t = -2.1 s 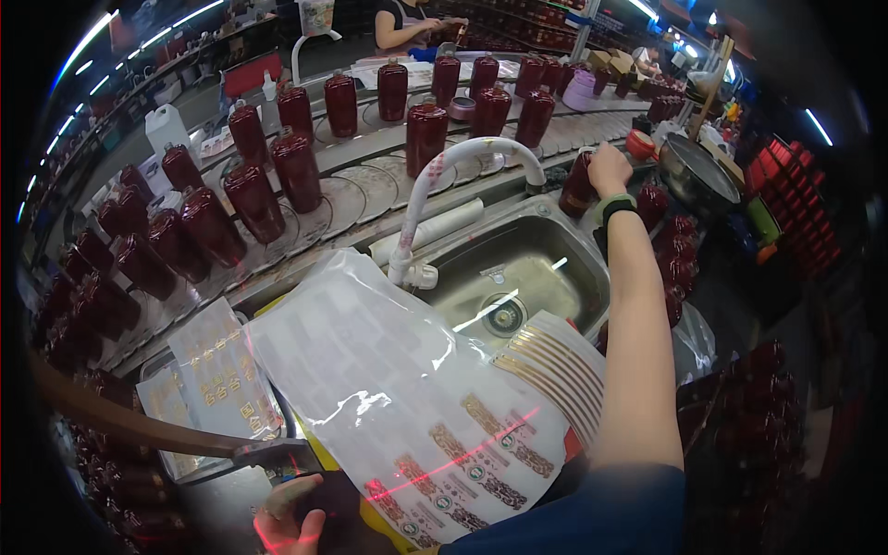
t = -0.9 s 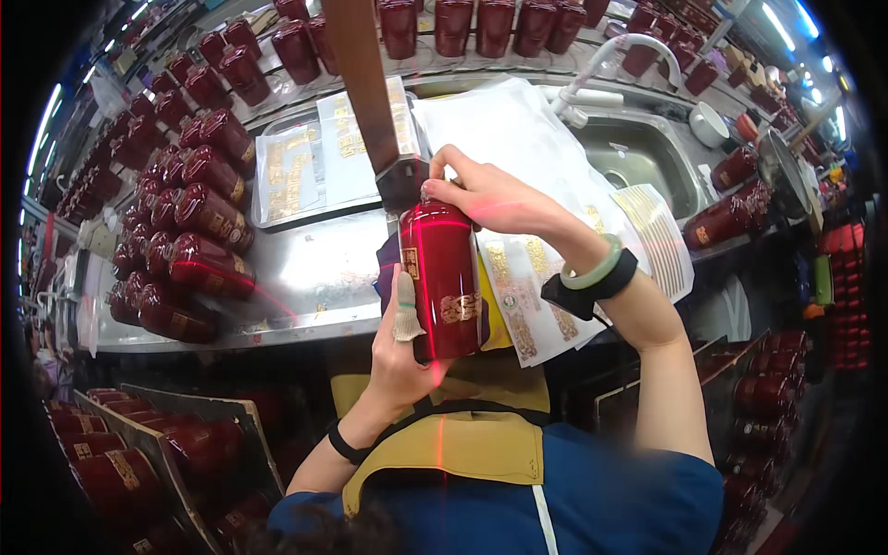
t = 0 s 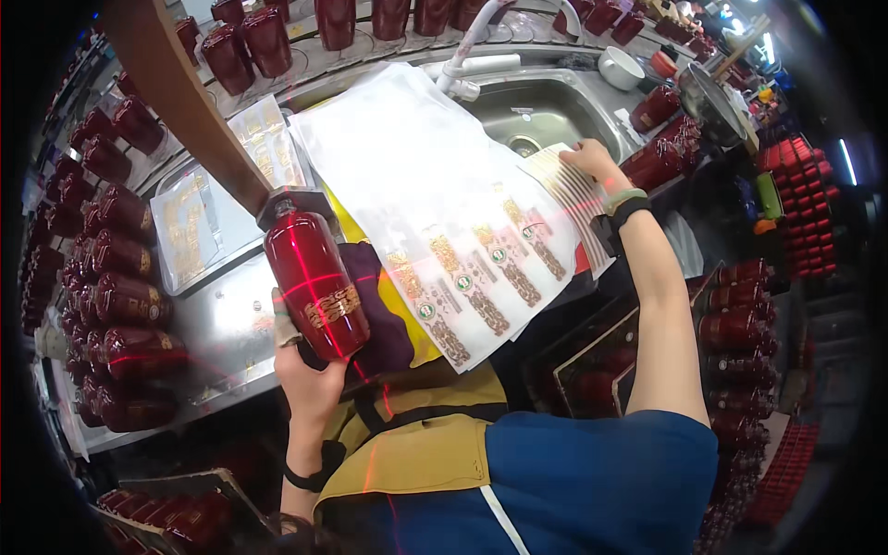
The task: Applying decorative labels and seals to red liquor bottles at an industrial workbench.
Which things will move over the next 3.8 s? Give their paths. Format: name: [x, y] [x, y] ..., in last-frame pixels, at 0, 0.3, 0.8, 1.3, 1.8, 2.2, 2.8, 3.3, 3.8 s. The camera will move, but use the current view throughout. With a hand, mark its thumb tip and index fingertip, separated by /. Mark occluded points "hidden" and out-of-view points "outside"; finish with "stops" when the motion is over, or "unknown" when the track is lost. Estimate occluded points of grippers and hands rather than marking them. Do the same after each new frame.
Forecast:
thin gold decal strip: hidden hidden hidden [586, 165] [403, 301] [348, 347] [355, 344] stops
dark scraper card: hidden hidden hidden hidden [456, 290] [398, 336] [410, 329] stops
left hand: [348, 344]/[280, 291] [342, 347]/[276, 297] [344, 346]/[276, 295] [361, 338]/[287, 288] [356, 341]/[287, 291] [336, 360]/[288, 307] [338, 348]/[293, 305] stops
right hand: [554, 152]/[567, 150] [554, 152]/[566, 157] [574, 147]/[578, 151] [575, 146]/[574, 150] [414, 301]/[425, 296] [358, 347]/[371, 342] [369, 335]/[384, 332] stops

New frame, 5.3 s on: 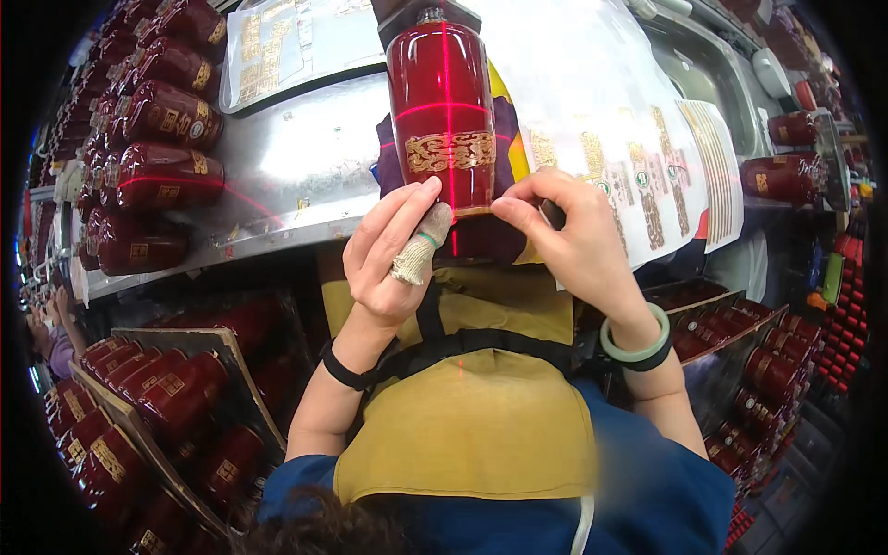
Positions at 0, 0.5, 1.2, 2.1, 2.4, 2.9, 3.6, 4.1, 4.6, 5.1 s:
thin gold decal strip: [473, 211] [470, 211] [473, 211] [481, 207] [463, 211] [454, 216] [473, 211] [466, 216] [478, 211] [467, 212]
left hand: [442, 211]/[433, 203] [440, 205]/[439, 189] [428, 211]/[428, 197] [437, 207]/[435, 192] [429, 208]/[419, 192] [424, 212]/[403, 194] [436, 207]/[427, 187] [417, 213]/[414, 197] [438, 210]/[417, 182] [426, 213]/[414, 186]
right hand: [500, 205]/[516, 207] [498, 210]/[507, 211] [506, 207]/[521, 209] [504, 200]/[519, 200] [499, 201]/[513, 201] [489, 221]/[501, 213] [507, 208]/[520, 204] [507, 219]/[520, 216] [506, 206]/[520, 205] [501, 203]/[513, 199]

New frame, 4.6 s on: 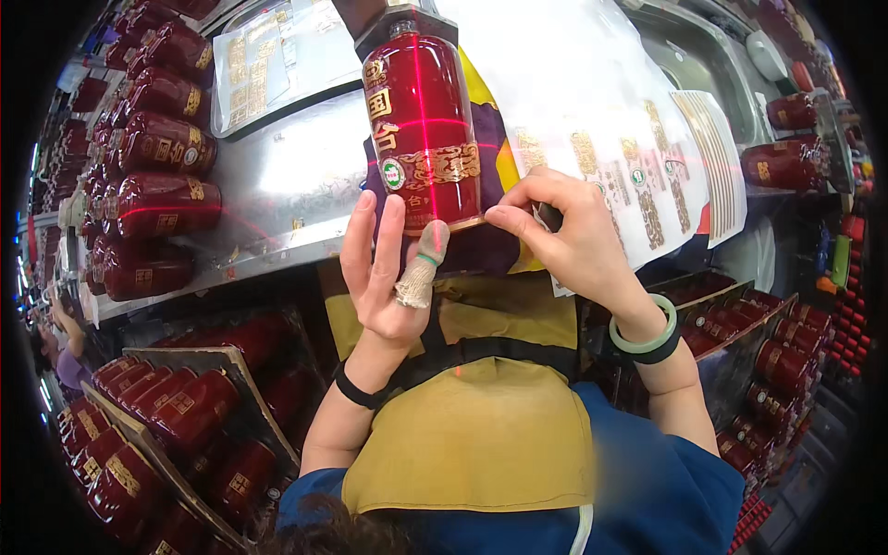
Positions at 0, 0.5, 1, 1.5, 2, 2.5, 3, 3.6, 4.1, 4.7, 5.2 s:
thin gold decal strip: [466, 223] [456, 226] [447, 226] [462, 225] [456, 225] [447, 226] [462, 222] [433, 230] [440, 227] [428, 230] [445, 228]
dark scraper card: [548, 216] [545, 215] [541, 218] [543, 218] [540, 215] [535, 215] [536, 212] [510, 212] [516, 211] [523, 210] [517, 215]
left hand: [427, 225]/[400, 201] [416, 228]/[400, 203] [418, 224]/[397, 204] [438, 217]/[423, 200] [419, 225]/[404, 205] [415, 226]/[404, 212] [439, 219]/[433, 207] [414, 228]/[401, 210] [415, 229]/[397, 208] [439, 232]/[409, 212] [426, 241]/[411, 216]
right hand: [496, 216]/[511, 214] [489, 214]/[503, 209] [487, 218]/[498, 214] [486, 217]/[498, 213] [484, 217]/[496, 211] [478, 218]/[493, 212] [479, 214]/[496, 209] [450, 209]/[478, 209] [455, 213]/[478, 207] [470, 202]/[476, 203] [455, 216]/[478, 212]

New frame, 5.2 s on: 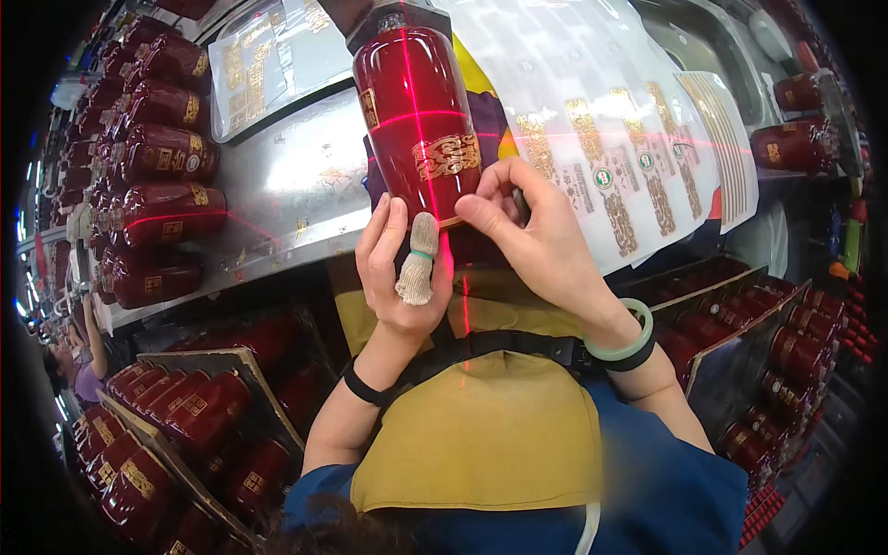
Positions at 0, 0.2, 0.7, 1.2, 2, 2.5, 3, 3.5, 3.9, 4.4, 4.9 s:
red liquor bottle: [416, 122] [418, 120] [418, 124] [418, 122] [412, 122] [413, 126] [434, 114] [499, 250] [738, 350] [765, 404] hidden
thin gold decal strip: [448, 222] [451, 221] [434, 219] [436, 216] [432, 218] [427, 220] [456, 208] hidden hidden hidden hidden
dark scraper card: [520, 205] [520, 205] [525, 205] [493, 234] [487, 235] [485, 247] [542, 196] [587, 97] hidden hidden hidden
left hand: [430, 235]/[412, 211] [430, 233]/[417, 209] [451, 230]/[407, 198] [423, 220]/[391, 167] [406, 215]/[388, 175] [410, 219]/[383, 178] [406, 178]/[354, 123] [465, 230]/[476, 148] [654, 332]/[694, 175] [623, 222]/[653, 167] [602, 192]/[622, 140]
right hand: [457, 209]/[481, 204] [464, 204]/[479, 202] [531, 181]/[522, 163] [492, 201]/[491, 190] [491, 197]/[493, 190] [488, 209]/[490, 201] [542, 165]/[541, 154] [545, 111]/[549, 82] [773, 346]/[765, 328] [788, 416]/[782, 419] [864, 227]/[866, 232]

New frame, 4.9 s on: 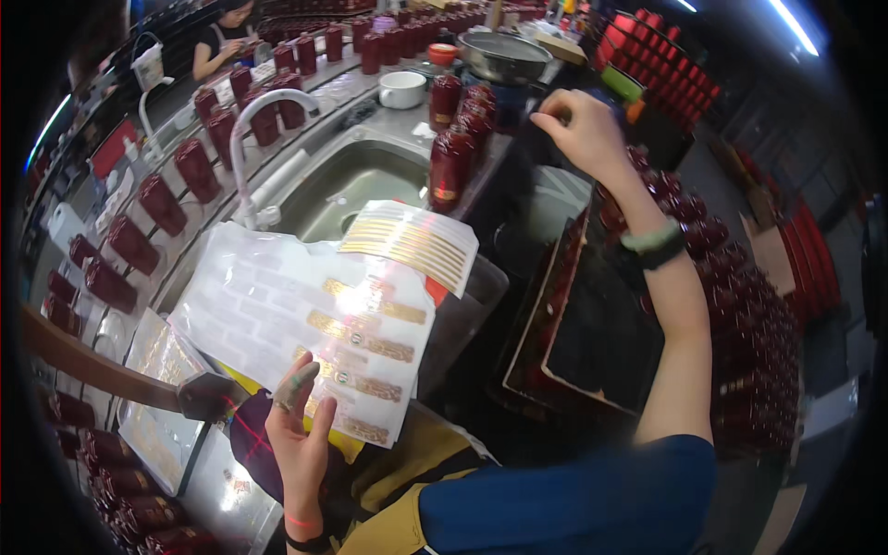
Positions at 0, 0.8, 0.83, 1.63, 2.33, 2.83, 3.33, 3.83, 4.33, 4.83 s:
red liquor bottle: [444, 101] [453, 109] [451, 110] [277, 391] [253, 427] [256, 438] [255, 438] [257, 444] [240, 451] [253, 429]
thin gold decal strip: hidden hidden hidden hidden hidden hidden hidden [377, 180] [353, 248] [321, 373]
left hand: [328, 402]/[310, 367] [253, 407]/[242, 388] [254, 404]/[243, 386] [305, 447]/[249, 431] [293, 477]/[237, 465] [289, 480]/[238, 465] [287, 480]/[234, 465] [292, 484]/[239, 470] [283, 482]/[226, 472] [292, 470]/[234, 461]
right hand: [539, 117]/[549, 112] [454, 81]/[459, 77] [454, 81]/[459, 77] [204, 318]/[228, 326] [192, 378]/[210, 377] [385, 212]/[393, 195] [393, 203]/[407, 197] [370, 179]/[373, 175] [305, 227]/[311, 217] [329, 366]/[325, 363]

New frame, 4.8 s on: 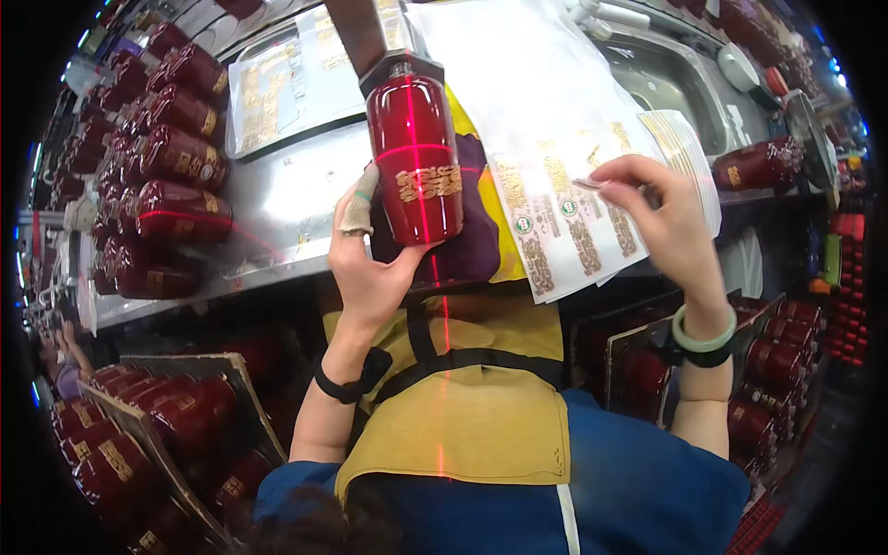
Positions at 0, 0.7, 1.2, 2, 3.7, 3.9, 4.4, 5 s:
thin gold decal strip: [587, 185] [433, 238] [438, 236] [438, 237] [446, 234] [456, 231] [451, 233] [442, 235]
dark scraper card: hidden [495, 239] [509, 233] [505, 233] [516, 226] [516, 224] [533, 224] [528, 229]
left hand: [426, 231]/[377, 168] [419, 238]/[380, 174] [418, 233]/[381, 172] [416, 234]/[377, 175] [418, 238]/[417, 227] [430, 232]/[430, 226] [409, 237]/[401, 223] [406, 236]/[393, 219]
right hand: [606, 189]/[599, 181] [447, 235]/[457, 234] [461, 228]/[475, 231] [458, 231]/[471, 231] [471, 225]/[481, 225] [471, 225]/[480, 225] [488, 228]/[495, 232] [482, 230]/[488, 234]

